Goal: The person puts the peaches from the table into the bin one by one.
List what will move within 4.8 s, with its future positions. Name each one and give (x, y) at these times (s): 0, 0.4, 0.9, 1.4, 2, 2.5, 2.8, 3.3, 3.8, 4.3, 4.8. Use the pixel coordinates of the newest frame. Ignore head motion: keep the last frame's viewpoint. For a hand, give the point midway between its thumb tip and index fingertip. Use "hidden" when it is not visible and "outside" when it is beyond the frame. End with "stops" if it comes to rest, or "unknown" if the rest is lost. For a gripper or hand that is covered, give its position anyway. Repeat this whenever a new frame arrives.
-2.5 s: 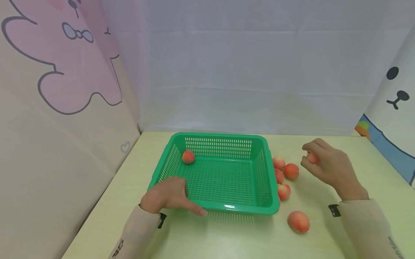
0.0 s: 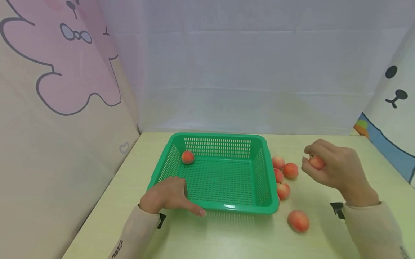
red-orange peach: (318, 161) (318, 161) (315, 162) (314, 163) (307, 167) (303, 170) (301, 172) (300, 172) (304, 175) (304, 182) (309, 193)
right hand: (308, 158) (309, 158) (307, 159) (304, 160) (295, 164) (291, 168) (291, 171) (292, 172) (293, 173) (291, 178) (291, 185)

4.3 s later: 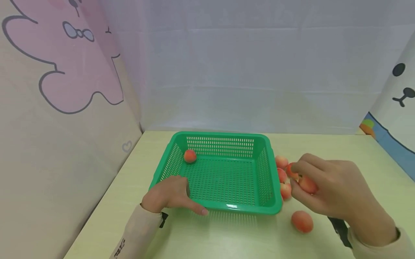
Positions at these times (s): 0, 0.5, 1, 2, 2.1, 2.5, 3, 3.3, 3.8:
red-orange peach: (309, 183) (314, 195) (312, 192) (278, 170) (271, 166) (252, 157) (232, 140) (223, 137) hidden
right hand: (296, 179) (296, 186) (294, 185) (267, 164) (261, 162) (244, 154) (224, 141) (215, 138) unknown

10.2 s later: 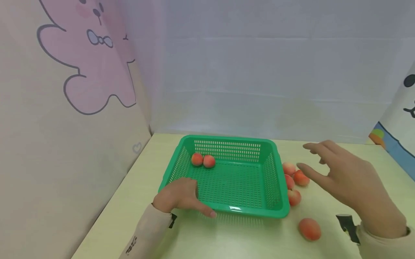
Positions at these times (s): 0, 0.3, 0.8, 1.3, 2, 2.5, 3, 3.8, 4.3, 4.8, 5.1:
red-orange peach: (309, 229) (309, 229) (309, 229) (309, 229) (309, 229) (309, 229) (312, 231) (311, 229) (309, 226) (306, 215) (302, 208)
right hand: (301, 158) (315, 163) (310, 174) (302, 186) (296, 212) (297, 219) (297, 222) (301, 224) (297, 221) (292, 210) (295, 209)

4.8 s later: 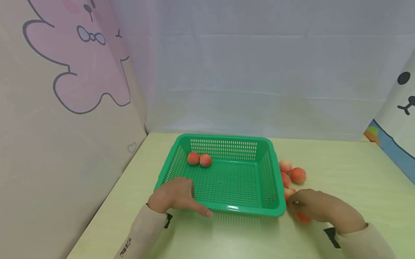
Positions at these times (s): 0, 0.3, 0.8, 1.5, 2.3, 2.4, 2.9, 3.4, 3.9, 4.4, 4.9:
red-orange peach: (303, 214) (299, 207) (303, 192) (304, 175) (313, 176) (313, 178) (315, 180) (315, 181) (315, 181) (310, 185) (298, 190)
right hand: (289, 209) (291, 207) (292, 193) (293, 179) (302, 172) (304, 174) (306, 176) (306, 177) (305, 177) (300, 180) (291, 185)

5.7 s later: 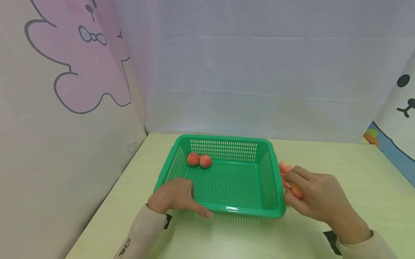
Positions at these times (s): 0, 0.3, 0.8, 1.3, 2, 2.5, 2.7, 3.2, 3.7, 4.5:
red-orange peach: (297, 191) (296, 191) (295, 188) (293, 184) (287, 179) (284, 175) (282, 172) (277, 169) (270, 164) (264, 164)
right hand: (290, 187) (289, 187) (288, 185) (287, 180) (280, 177) (278, 176) (276, 173) (270, 169) (266, 166) (261, 165)

